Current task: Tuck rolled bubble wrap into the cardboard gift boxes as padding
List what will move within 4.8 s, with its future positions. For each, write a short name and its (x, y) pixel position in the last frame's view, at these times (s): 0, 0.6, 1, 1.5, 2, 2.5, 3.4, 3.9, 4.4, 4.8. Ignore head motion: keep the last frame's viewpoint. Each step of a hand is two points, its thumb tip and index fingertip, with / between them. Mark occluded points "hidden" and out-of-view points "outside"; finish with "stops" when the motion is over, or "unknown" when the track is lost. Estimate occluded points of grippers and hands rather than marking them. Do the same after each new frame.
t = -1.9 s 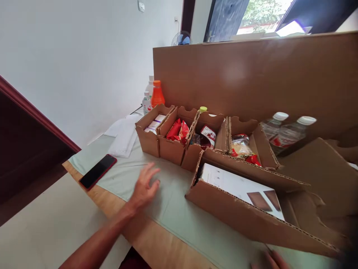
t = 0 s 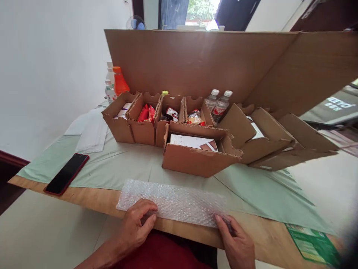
bubble wrap strip: (172, 203) (177, 205) (179, 205) (180, 205) (170, 203) (153, 199) (149, 180) (150, 188) (149, 188) (149, 194)
left hand: (153, 215)/(158, 214) (164, 209)/(173, 206) (176, 217)/(189, 211) (134, 203)/(129, 197) (129, 176)/(128, 171) (132, 192)/(145, 186) (141, 196)/(141, 180) (139, 199)/(143, 192) (140, 195)/(142, 188) (140, 202)/(144, 192)
right hand: (217, 216)/(217, 214) (203, 214)/(201, 200) (198, 206)/(193, 196) (223, 201)/(227, 193) (207, 220)/(204, 212) (165, 231)/(159, 226) (161, 203)/(152, 201) (159, 206)/(152, 202) (159, 204)/(154, 197) (160, 206)/(154, 197)

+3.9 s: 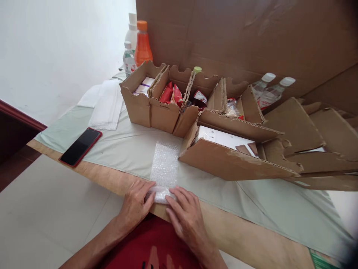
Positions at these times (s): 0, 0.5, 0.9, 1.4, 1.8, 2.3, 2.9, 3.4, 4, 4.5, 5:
cardboard box with white carton: (232, 148) (232, 148) (232, 148) (232, 148) (232, 148) (232, 148) (232, 148) (232, 148) (218, 155) (273, 210) (296, 220)
bubble wrap strip: (164, 179) (163, 179) (162, 187) (156, 192) (171, 211) (286, 158) (253, 156) (281, 226) stops
left hand: (151, 190)/(156, 183) (154, 186)/(156, 179) (153, 193)/(158, 184) (154, 197)/(157, 188) (174, 220)/(181, 215) (178, 197)/(182, 192) (176, 196)/(183, 194) (186, 166)/(178, 143) (182, 179)/(167, 147) (218, 194)/(212, 168) (227, 208)/(223, 179)
right hand: (173, 203)/(166, 197) (173, 201)/(169, 191) (175, 202)/(169, 192) (164, 198)/(159, 192) (180, 223)/(176, 205) (355, 161)/(356, 158) (265, 148)/(258, 152) (282, 190)/(288, 173) (267, 200)/(286, 174) (287, 263)/(303, 243) (303, 255)/(299, 230)

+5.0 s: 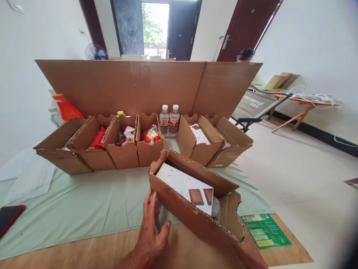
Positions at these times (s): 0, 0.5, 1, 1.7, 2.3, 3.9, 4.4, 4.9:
cardboard box with white carton: (193, 198) (188, 174) (178, 145) (174, 129) stops
cardboard box with yellow snack bag: (150, 140) (150, 140) (150, 140) (150, 140) (159, 181) (163, 165) stops
bubble wrap strip: (32, 178) (32, 178) (32, 178) (32, 178) (32, 178) (32, 178) (31, 165) (59, 199)
left hand: (165, 216)/(155, 191) (179, 215)/(170, 188) (168, 169)/(166, 163) (157, 224)/(163, 216) (126, 228)/(132, 219) (71, 197)/(76, 188) (27, 173)/(21, 173) (82, 208)/(81, 215)
right hand: (214, 224)/(214, 203) (197, 208)/(199, 203) (188, 173)/(187, 176) (170, 164)/(168, 155) (186, 211)/(183, 208) unknown

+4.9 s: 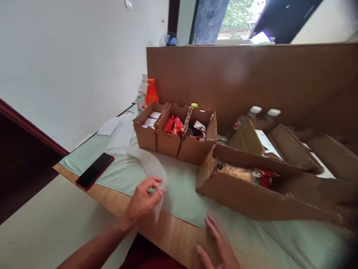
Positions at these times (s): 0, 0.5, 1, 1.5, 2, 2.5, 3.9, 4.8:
bubble wrap strip: (151, 173) (205, 223) (210, 224) (211, 223) (203, 235) (183, 219) (179, 205) (178, 209)
left hand: (163, 189)/(159, 192) (197, 240)/(202, 237) (198, 233)/(207, 212) (163, 199)/(160, 188) (162, 183)/(162, 178) (162, 227)/(179, 215) (168, 228)/(174, 218) (168, 207)/(169, 197)

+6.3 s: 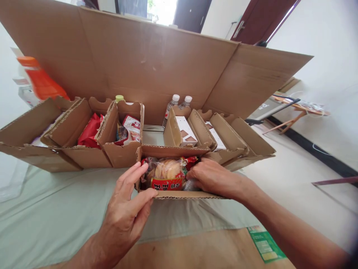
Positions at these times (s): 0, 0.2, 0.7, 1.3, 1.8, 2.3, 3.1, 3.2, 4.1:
cardboard box with yellow snack bag: (179, 176) (180, 174) (176, 194) (156, 218) (173, 201) (179, 178) (160, 140) (160, 137) (158, 125)
bubble wrap strip: (191, 184) (184, 225) (184, 225) (184, 225) (184, 225) hidden hidden hidden hidden
left hand: (146, 195)/(159, 192) (138, 200)/(131, 174) (143, 221)/(126, 185) (115, 249)/(103, 207) (141, 217)/(125, 188) (172, 227)/(160, 191) (152, 174)/(144, 158) (155, 171)/(144, 155) (112, 234)/(118, 223)
right hand: (192, 179)/(193, 184) (227, 174)/(220, 165) (201, 216)/(211, 185) (198, 253)/(202, 216) (204, 235)/(206, 209) (193, 209)/(189, 202) (169, 175)/(167, 166) (169, 176)/(168, 165) (137, 153)/(133, 155)

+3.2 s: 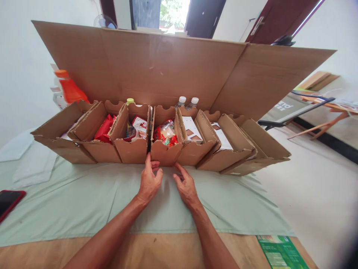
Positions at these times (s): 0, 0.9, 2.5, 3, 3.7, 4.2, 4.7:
cardboard box with yellow snack bag: (166, 137) (165, 126) stops
cardboard box with dark red pouch: (133, 133) (131, 135) (191, 172) stops
bubble wrap strip: (36, 164) (36, 164) (36, 164) (36, 145) (31, 151) outside outside
left hand: (160, 168)/(151, 153) (119, 218)/(124, 211) (69, 177)/(74, 170) (48, 162)/(41, 159) (38, 160)/(32, 157) outside (27, 249)/(41, 253)
right hand: (174, 174)/(173, 164) (143, 150)/(140, 152) unknown

